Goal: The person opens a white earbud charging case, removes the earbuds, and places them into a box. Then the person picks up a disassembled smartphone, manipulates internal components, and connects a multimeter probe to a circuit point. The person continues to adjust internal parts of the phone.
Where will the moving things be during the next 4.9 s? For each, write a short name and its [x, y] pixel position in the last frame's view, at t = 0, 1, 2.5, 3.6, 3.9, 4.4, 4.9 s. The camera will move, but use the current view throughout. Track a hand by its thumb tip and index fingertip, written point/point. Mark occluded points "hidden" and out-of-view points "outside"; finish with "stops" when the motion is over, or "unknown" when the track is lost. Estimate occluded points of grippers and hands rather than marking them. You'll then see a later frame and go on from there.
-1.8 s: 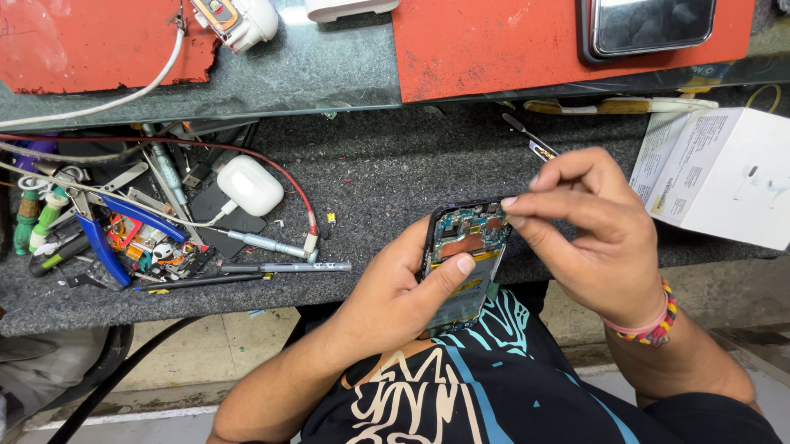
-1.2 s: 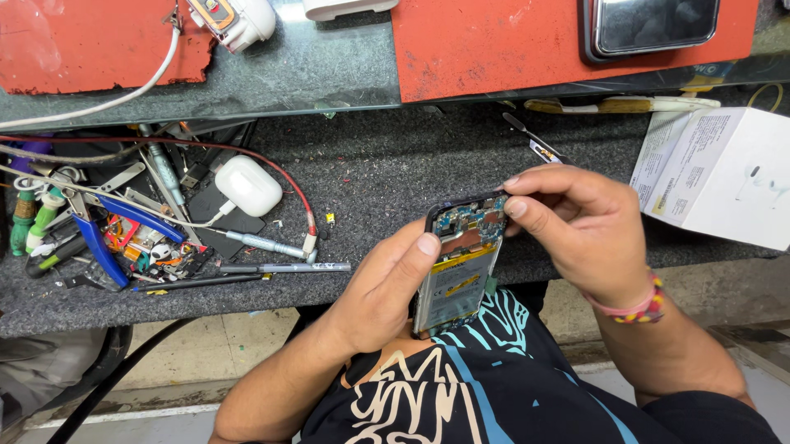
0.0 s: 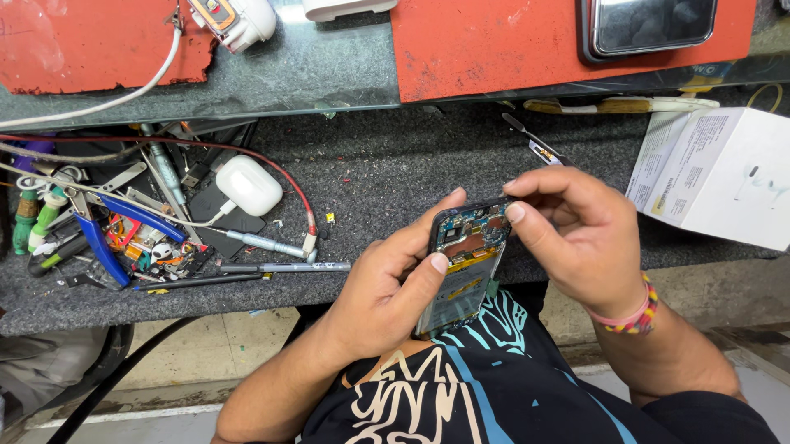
left hand: [440, 260]/[458, 198] [442, 275]/[440, 182] [440, 275]/[445, 185] [445, 249]/[449, 200] [449, 256]/[453, 203] [453, 261]/[437, 179] [452, 265]/[432, 178]
right hand: [513, 211]/[512, 189] [457, 249]/[465, 205] [466, 265]/[467, 233] [467, 277]/[454, 264] [478, 261]/[469, 249] [472, 242]/[469, 221] [463, 254]/[454, 213]

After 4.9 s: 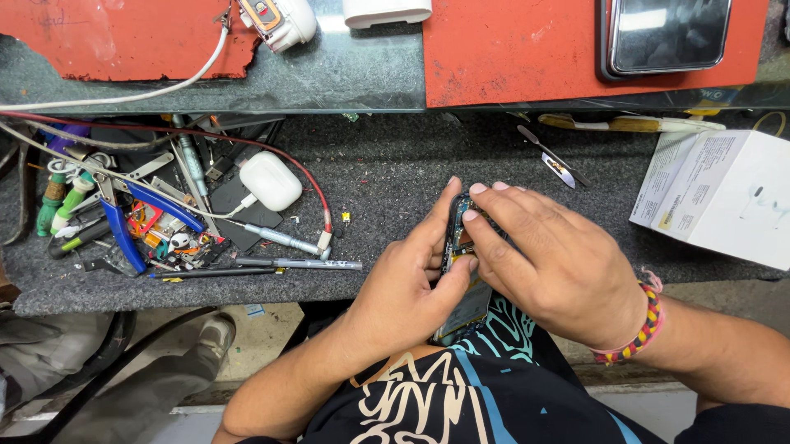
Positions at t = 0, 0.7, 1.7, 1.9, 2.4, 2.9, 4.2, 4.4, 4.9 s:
disassembled smartphone with exposed circuit board and battery: [465, 266] [465, 270] [476, 264] [479, 265] [469, 261] [459, 250] [459, 250] [461, 252] [465, 264]
left hand: [467, 265]/[451, 181] [461, 236]/[475, 195] [448, 237]/[474, 215] [455, 245]/[474, 212] [451, 239]/[464, 208] [437, 222]/[452, 193] [438, 250]/[451, 215] [439, 251]/[451, 217] [447, 265]/[455, 212]
right hand: [480, 253]/[475, 213] [486, 259]/[476, 219] [513, 241]/[501, 199] [512, 238]/[506, 202] [531, 224]/[510, 199] [490, 247]/[478, 202] [488, 262]/[492, 225] [491, 263]/[492, 217] [498, 267]/[495, 216]

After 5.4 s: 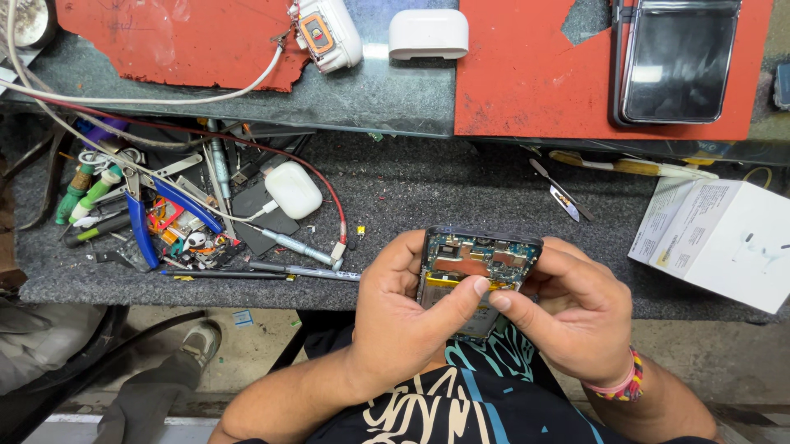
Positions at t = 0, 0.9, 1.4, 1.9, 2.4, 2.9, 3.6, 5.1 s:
disassembled smartphone with exposed circuit board and battery: [476, 277] [483, 294] [478, 290] [487, 281] [493, 280] [486, 274] [485, 273] [472, 269]
left hand: [476, 284]/[467, 253] [481, 312]/[476, 279] [480, 306]/[477, 274] [481, 300]/[484, 262] [485, 299]/[489, 262] [482, 292]/[481, 255] [482, 287]/[483, 253] [479, 281]/[470, 249]
right hand: [501, 299]/[508, 255] [503, 317]/[521, 278] [498, 311]/[511, 276] [503, 300]/[514, 257] [503, 289]/[514, 255] [499, 281]/[511, 247] [496, 281]/[505, 254] [490, 281]/[496, 250]

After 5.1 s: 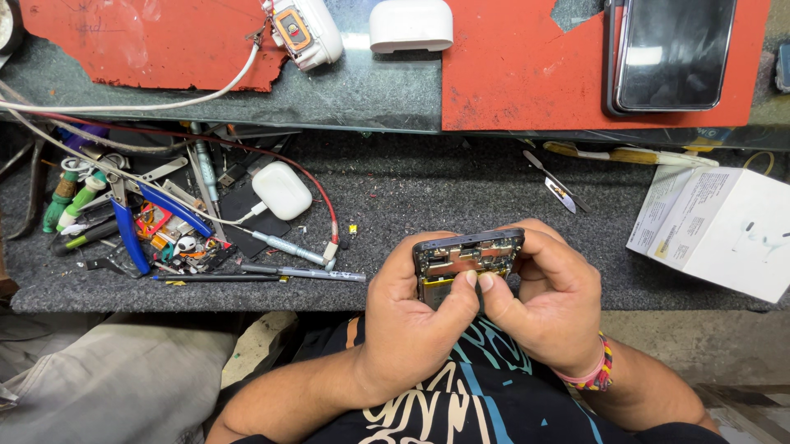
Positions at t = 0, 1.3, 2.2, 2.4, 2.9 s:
left hand: [473, 278]/[463, 247] [468, 274]/[460, 246] [467, 262]/[469, 231] [470, 256]/[469, 222] [481, 246]/[474, 222]
right hand: [485, 278]/[489, 247] [479, 271]/[483, 245] [502, 255]/[492, 222] [506, 251]/[496, 219] [495, 258]/[491, 227]

